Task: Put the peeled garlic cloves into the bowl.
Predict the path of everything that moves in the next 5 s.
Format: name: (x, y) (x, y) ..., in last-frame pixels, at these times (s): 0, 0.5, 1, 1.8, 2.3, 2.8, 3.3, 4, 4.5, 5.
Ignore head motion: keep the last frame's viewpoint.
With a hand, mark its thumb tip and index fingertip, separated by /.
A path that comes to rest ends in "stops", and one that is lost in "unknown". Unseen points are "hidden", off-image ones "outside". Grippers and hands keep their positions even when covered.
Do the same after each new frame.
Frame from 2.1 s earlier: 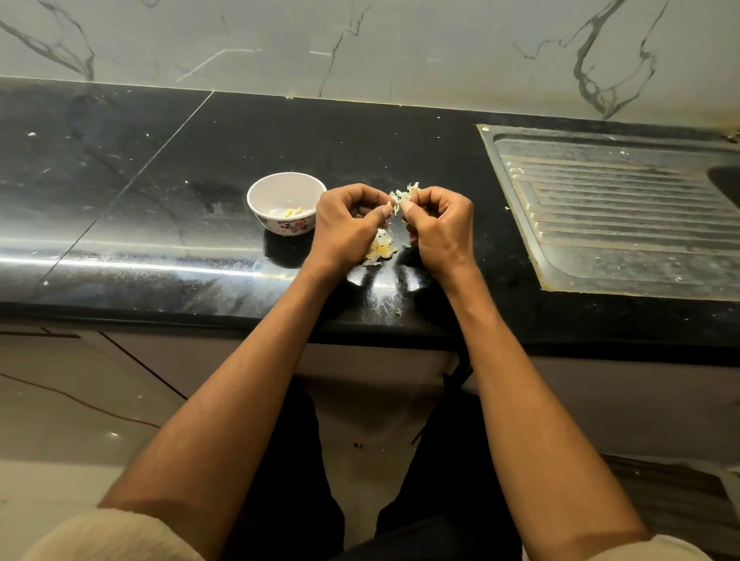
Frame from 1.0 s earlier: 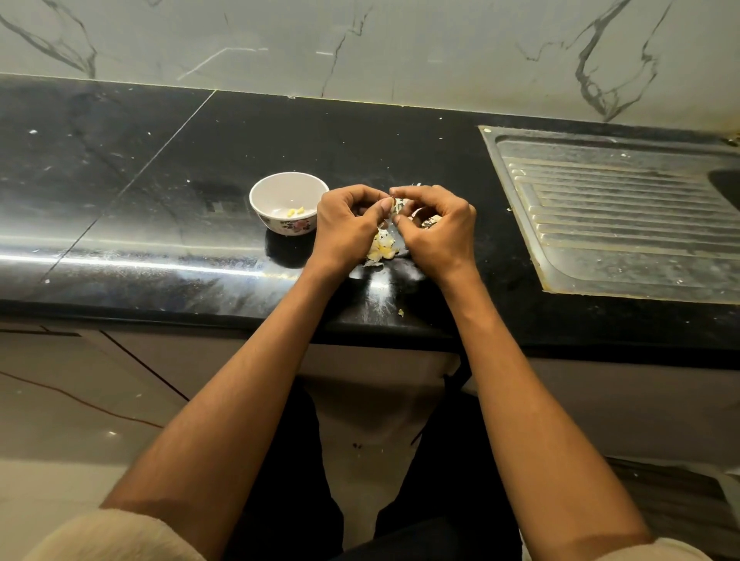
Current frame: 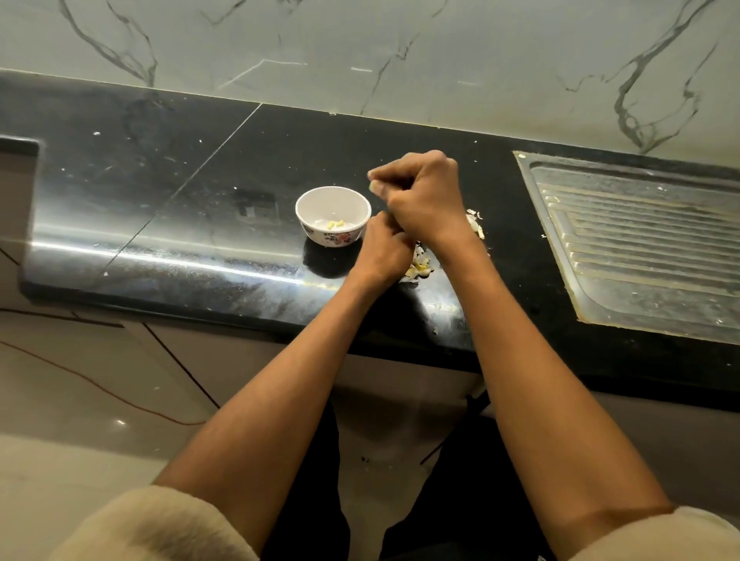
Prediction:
small yellowish garlic clove: hidden hidden (423, 270) (424, 271) (442, 248) (443, 245) (461, 235) (437, 229) stops
left hand: (404, 242)/(423, 239) (404, 239)/(415, 235) (405, 225)/(423, 205) (411, 223)/(427, 212) (416, 231)/(433, 226) (435, 243)/(438, 238) (419, 235)/(438, 226) (398, 243)/(416, 208) (399, 240)/(415, 205) (400, 237)/(415, 206)
right hand: (383, 185)/(376, 172) (371, 188)/(366, 175) (438, 255)/(434, 241) (427, 276)/(428, 268) (439, 252)/(445, 246) (440, 248)/(447, 245) (464, 236)/(465, 235) (439, 230)/(437, 233) stops

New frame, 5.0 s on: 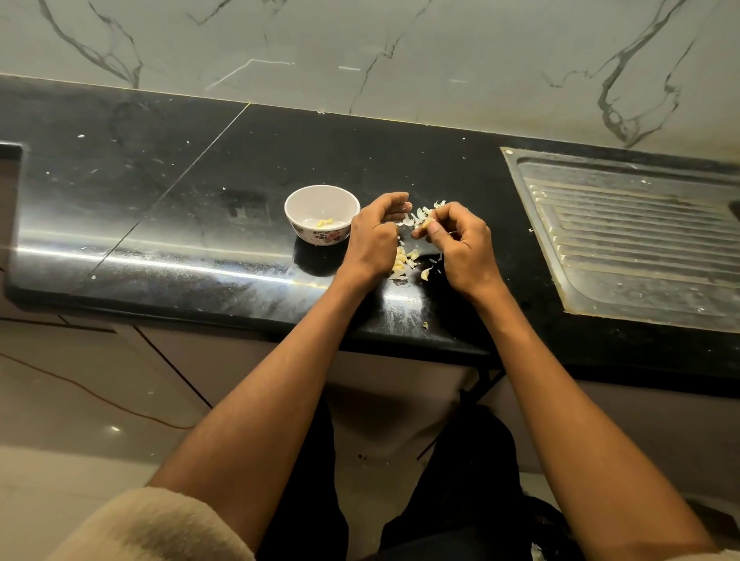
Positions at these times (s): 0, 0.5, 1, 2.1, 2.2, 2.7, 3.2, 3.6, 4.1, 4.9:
small yellowish garlic clove: (425, 223) (412, 230) (416, 227) (457, 216) (457, 214) (438, 228) (434, 229) (433, 228) (425, 226) (426, 227)
left hand: (389, 234)/(404, 203) (390, 234)/(401, 198) (391, 236)/(405, 198) (397, 243)/(423, 228) (398, 245)/(423, 231) (394, 242)/(417, 226) (395, 238)/(417, 222) (430, 237)/(426, 226) (418, 224)/(420, 226) (418, 224)/(420, 226)
right hand: (430, 222)/(427, 230) (415, 230)/(416, 238) (419, 228)/(420, 235) (465, 217)/(448, 237) (460, 214)/(446, 235) (441, 221)/(435, 248) (436, 221)/(428, 247) (432, 218)/(436, 235) (447, 234)/(440, 230) (442, 234)/(441, 223)

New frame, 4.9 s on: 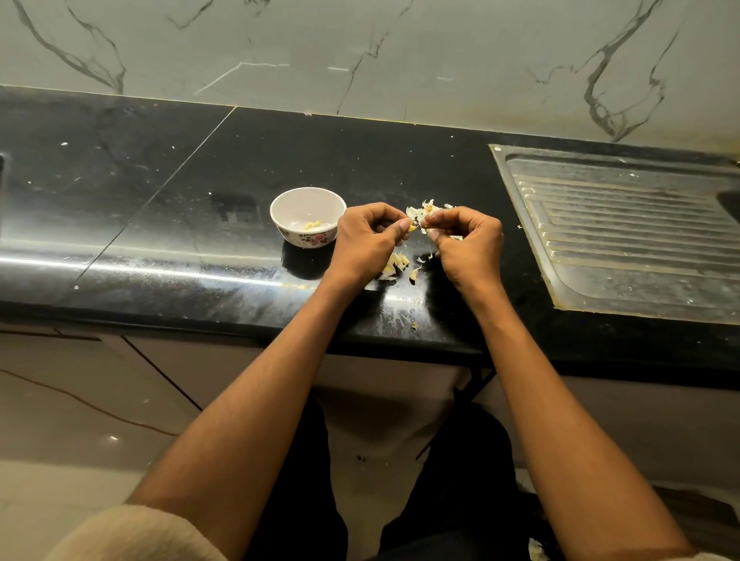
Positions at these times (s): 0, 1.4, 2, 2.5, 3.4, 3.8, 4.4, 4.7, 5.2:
left hand: (405, 224)/(407, 226) (405, 222)/(405, 225) (401, 220)/(404, 226) (403, 225)/(405, 223) (406, 241)/(414, 233) (406, 233)/(411, 225) (403, 226)/(413, 224) (404, 226)/(408, 222) (399, 222)/(407, 215)
right hand: (430, 233)/(428, 222) (436, 219)/(430, 219) (418, 226)/(427, 223) (417, 228)/(416, 229) (422, 239)/(415, 243) (423, 232)/(417, 227) (422, 231)/(415, 232) (422, 231)/(415, 233) (425, 228)/(418, 227)

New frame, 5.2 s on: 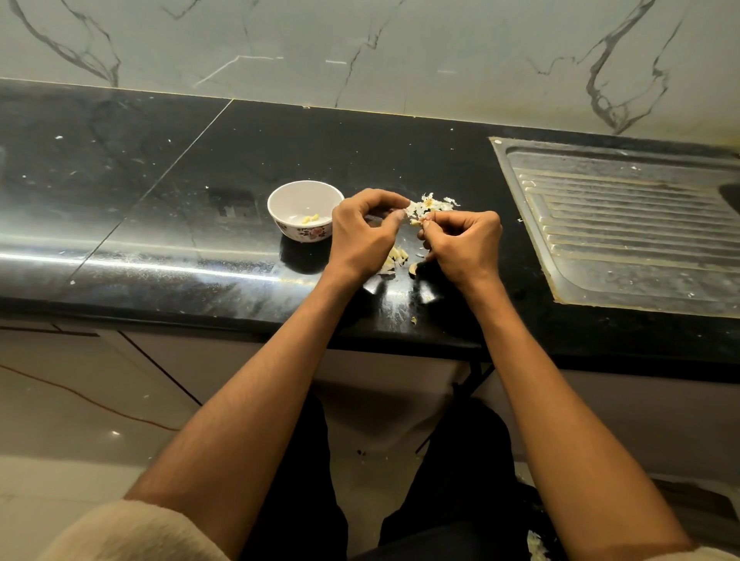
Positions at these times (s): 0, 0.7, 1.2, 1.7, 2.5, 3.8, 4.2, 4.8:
left hand: (398, 215)/(407, 208) (411, 228)/(414, 220) (404, 223)/(413, 217) (403, 219)/(413, 213) (405, 225)/(410, 214) (408, 225)/(409, 215) (405, 233)/(408, 222) (402, 234)/(405, 222)

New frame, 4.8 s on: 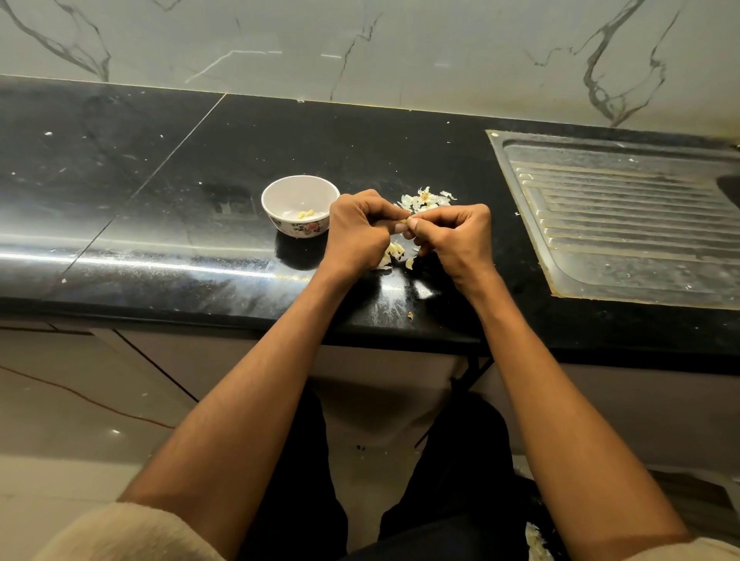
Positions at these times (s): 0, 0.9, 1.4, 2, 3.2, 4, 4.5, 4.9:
small yellowish garlic clove: (409, 222) (413, 223) (415, 216) (419, 209) (410, 221) (410, 223) (408, 215) (410, 217)
left hand: (398, 228)/(401, 216) (403, 232)/(407, 219) (401, 212)/(404, 202) (405, 214)/(412, 204) (402, 220)/(407, 210) (401, 223)/(413, 216) (410, 223)/(413, 210) (406, 224)/(406, 212)
right hand: (412, 222)/(409, 224) (415, 226)/(412, 229) (417, 221)/(415, 225) (425, 210)/(425, 215) (414, 223)/(413, 226) (420, 218)/(422, 223) (427, 209)/(430, 223) (420, 213)/(415, 207)

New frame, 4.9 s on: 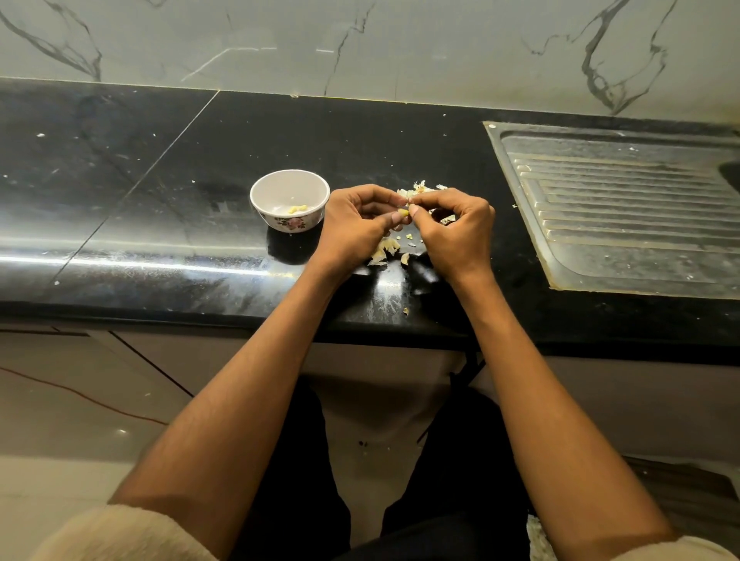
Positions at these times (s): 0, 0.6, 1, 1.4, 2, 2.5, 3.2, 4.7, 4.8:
right hand: (415, 208)/(410, 201) (412, 215)/(407, 216) (411, 217)/(407, 218) (412, 223)/(407, 230) (412, 216)/(408, 217) (418, 208)/(413, 208) (407, 216)/(402, 215) (417, 208)/(411, 216) (413, 209)/(409, 215)

